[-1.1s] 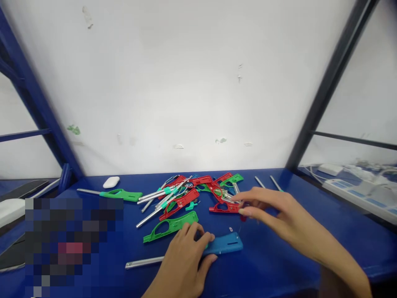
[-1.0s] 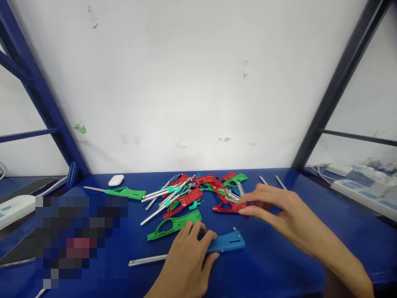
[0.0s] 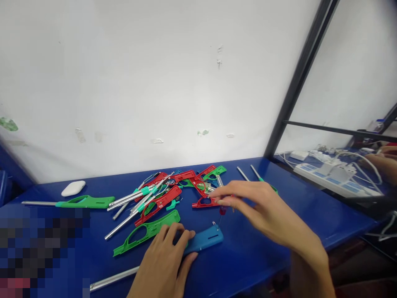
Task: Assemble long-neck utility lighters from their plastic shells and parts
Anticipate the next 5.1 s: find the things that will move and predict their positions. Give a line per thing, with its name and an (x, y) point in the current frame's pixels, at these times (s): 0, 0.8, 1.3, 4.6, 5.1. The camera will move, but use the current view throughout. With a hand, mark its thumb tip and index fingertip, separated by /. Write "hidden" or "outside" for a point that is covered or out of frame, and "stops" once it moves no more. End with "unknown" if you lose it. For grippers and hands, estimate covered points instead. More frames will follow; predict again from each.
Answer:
small screwdriver with red and purple handle: (223, 209) (221, 209) (217, 207) (217, 203) (217, 206)

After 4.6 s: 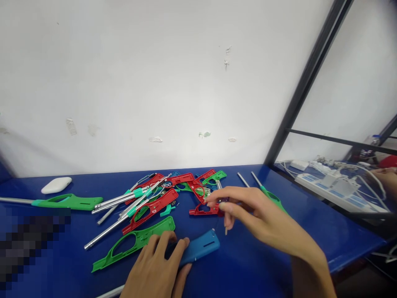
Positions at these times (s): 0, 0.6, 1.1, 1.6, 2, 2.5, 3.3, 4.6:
right hand: (219, 205)/(208, 209) (216, 209)/(215, 219) (212, 195)/(243, 210) (208, 209)/(218, 219) (212, 200)/(245, 210) (212, 202)/(208, 207) (219, 196)/(215, 207) (224, 199)/(210, 202)

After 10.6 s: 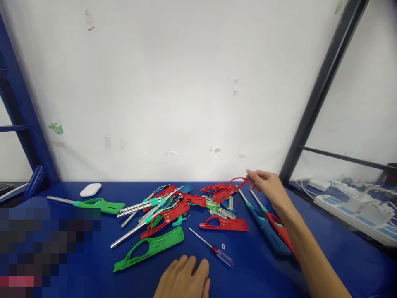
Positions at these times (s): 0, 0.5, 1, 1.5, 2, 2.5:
red lighter shell half: (230, 190) (207, 248) (189, 251) (190, 220) (196, 210) (185, 286)
right hand: (244, 173)/(244, 173) (196, 209)/(207, 219) (187, 270)/(193, 258) (186, 230)/(190, 230) (193, 219)/(196, 222) (181, 285)/(181, 272)

